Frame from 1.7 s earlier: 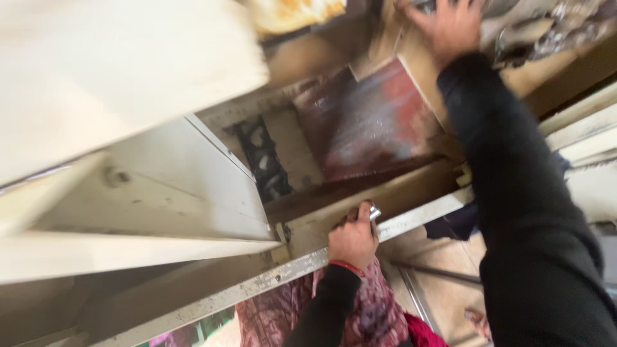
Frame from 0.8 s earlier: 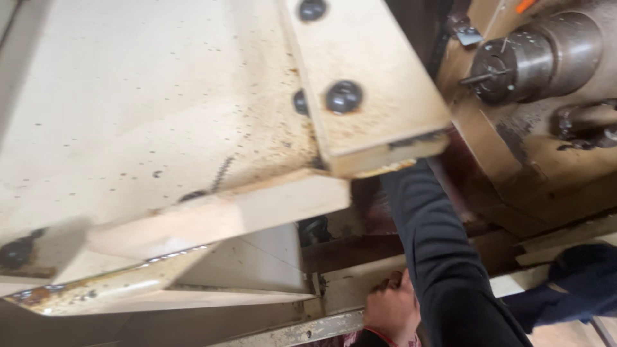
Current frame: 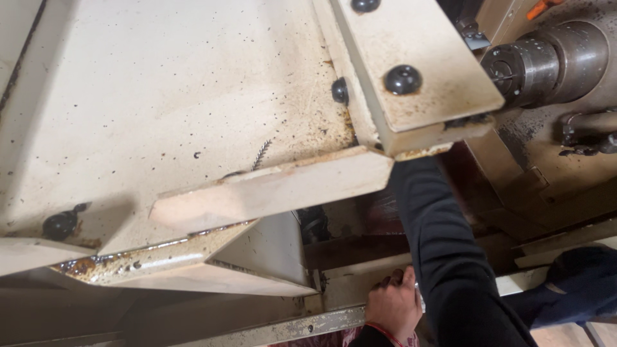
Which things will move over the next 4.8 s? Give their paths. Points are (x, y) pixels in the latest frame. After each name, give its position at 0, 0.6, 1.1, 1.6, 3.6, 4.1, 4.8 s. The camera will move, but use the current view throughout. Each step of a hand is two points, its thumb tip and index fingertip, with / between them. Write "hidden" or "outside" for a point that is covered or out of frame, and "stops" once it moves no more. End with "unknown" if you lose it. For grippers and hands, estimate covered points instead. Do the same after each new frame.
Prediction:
cream sliding machine door with dark splattered windows: outside outside outside (425, 258) hidden (364, 259) (455, 269)
cream sliding machine door with warning label: hidden hidden hidden outside outside (84, 260) (144, 258)
navy blue cloth: (574, 284) (574, 284) (574, 284) (399, 311) hidden outside outside
left hand: (415, 289)/(409, 271) (411, 324)/(405, 302) (400, 318)/(397, 299) outside outside outside outside
right hand: (399, 122)/(399, 117) outside outside (370, 304)/(398, 291) unknown

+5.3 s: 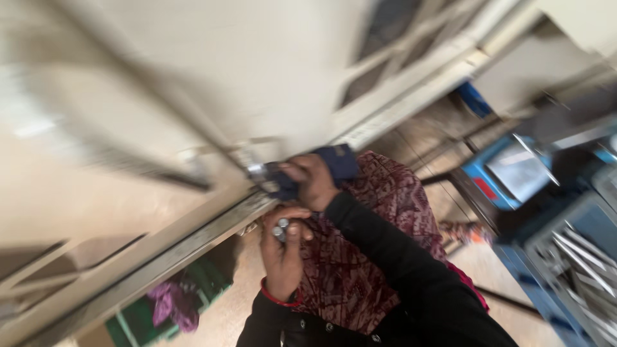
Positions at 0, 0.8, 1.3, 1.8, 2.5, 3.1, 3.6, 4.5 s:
cream sliding machine door with dark splattered windows: (328, 63) (370, 30) stops
navy blue cloth: (313, 171) (275, 176) stops
shiny machined steel rod: hidden (374, 209) (509, 235) (537, 174) (521, 167) (525, 164) (531, 158) (536, 152)
shiny machined steel rod: hidden (368, 206) (347, 130) (329, 132) (328, 132) (330, 132) (329, 133) (324, 135)
left hand: (291, 222)/(298, 211) (376, 218)/(376, 203) (352, 139)/(357, 126) (329, 139)/(331, 125) (327, 139)/(326, 124) (329, 139)/(328, 124) (328, 140)/(327, 124) (324, 141)/(324, 128)
right hand: (287, 176)/(286, 164) (359, 237)/(347, 235) (499, 231)/(482, 229) (509, 176)/(517, 171) (497, 173)/(506, 170) (499, 169)/(507, 171) (504, 164)/(512, 166) (504, 158)/(519, 157)

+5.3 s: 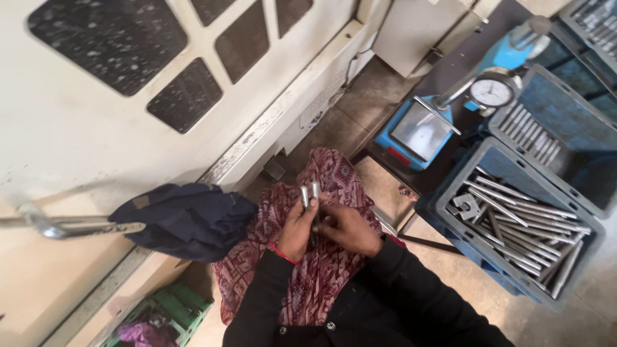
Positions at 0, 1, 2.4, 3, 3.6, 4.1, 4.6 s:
shiny machined steel rod: (316, 200) (216, 172) (214, 178) (256, 193) (373, 193) (490, 197) (473, 196)
shiny machined steel rod: (306, 200) (438, 133) (452, 114) (360, 170) (387, 204) (502, 204) (478, 190)
flat metal snap gauge: (467, 205) (467, 205) (467, 205) (467, 205) (467, 205) (467, 205) (407, 215)
left hand: (313, 201)/(322, 197) (218, 158)/(230, 149) (214, 164)/(225, 152) (258, 174)/(272, 168) (353, 206)/(360, 199) (340, 203)/(351, 201) (324, 208)/(336, 205)
right hand: (317, 225)/(316, 211) (418, 143)/(428, 139) (427, 128)/(438, 127) (354, 192)/(350, 187) (370, 222)/(367, 213) (475, 214)/(471, 206) (476, 210)/(485, 195)

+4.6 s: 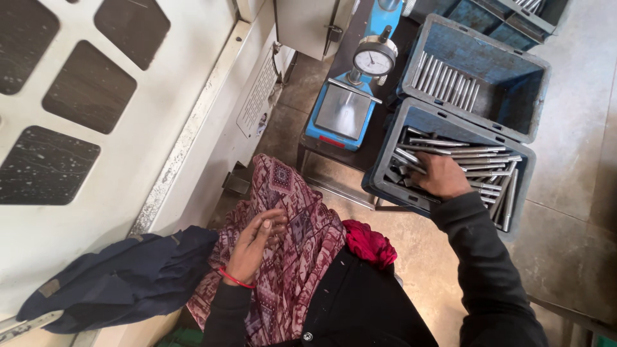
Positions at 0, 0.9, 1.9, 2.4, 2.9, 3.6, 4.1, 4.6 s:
shiny machined steel rod: (407, 162) (254, 251) (252, 257) (268, 253) (266, 252) (270, 236) (255, 253) (276, 258)
shiny machined steel rod: (410, 155) (276, 239) (263, 244) (284, 238) (291, 245) (278, 233) (266, 229) (279, 251)
flat metal snap gauge: (356, 194) (271, 243) (269, 249) (275, 248) (259, 247) (265, 250) (268, 250) hidden
left hand: (267, 221)/(280, 214) (246, 238)/(259, 235) (242, 243)/(258, 239) (246, 238)/(263, 239) (235, 237)/(252, 235) (242, 241)/(258, 239) (248, 241)/(262, 240) (252, 241)/(266, 242)
right hand: (413, 174)/(417, 158) (274, 252)/(271, 240) (268, 262)/(253, 241) (274, 259)/(277, 250) (278, 257)/(275, 247) (269, 253)/(269, 237) (266, 254)/(263, 238) (268, 273)/(274, 261)

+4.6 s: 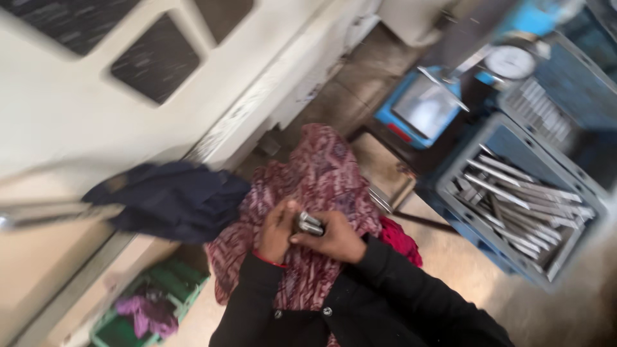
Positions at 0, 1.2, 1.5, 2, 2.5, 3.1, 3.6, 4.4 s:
shiny machined steel rod: (308, 227) (600, 105) (556, 100) (543, 105) (575, 93) stops
shiny machined steel rod: (311, 221) (602, 115) (562, 103) (546, 112) (577, 101) stops
flat metal snap gauge: hidden (268, 206) (269, 203) (273, 200) (301, 194) (504, 170) (479, 164) (479, 164)
pair of dull steel rods: hidden hidden hidden hidden hidden hidden (565, 194) (555, 186)
left hand: (289, 203)/(301, 208) (264, 188)/(274, 195) (266, 185)/(274, 191) (271, 180)/(280, 188) (297, 179)/(305, 181) (315, 203)/(323, 194) (306, 205)/(317, 199) (306, 205)/(317, 199)
right hand: (297, 238)/(304, 229) (594, 100)/(592, 94) (555, 95)/(554, 98) (546, 105)/(557, 106) (388, 181)/(389, 174) (506, 172)/(513, 172) (550, 183)/(564, 182) (524, 192)/(559, 178)

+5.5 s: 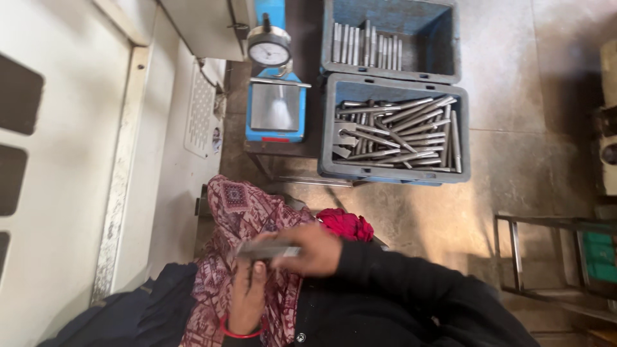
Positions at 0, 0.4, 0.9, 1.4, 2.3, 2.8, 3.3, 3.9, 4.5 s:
pair of dull steel rods: (268, 251) (112, 336) outside (99, 294) (101, 298) (101, 299) (104, 299) (106, 295) outside
left hand: (257, 262)/(262, 240) (87, 339)/(109, 330) (43, 339)/(58, 336) (102, 291)/(90, 300) (100, 293)/(90, 303) (100, 291)/(91, 302) (102, 292)/(92, 303) (112, 296)/(92, 296) outside
right hand: (278, 269)/(277, 251) (275, 220)/(272, 211) (206, 257)/(200, 279) (216, 259)/(215, 267) (219, 260)/(216, 263) (218, 255)/(217, 265) (219, 256)/(219, 264) (224, 258)/(223, 262) outside

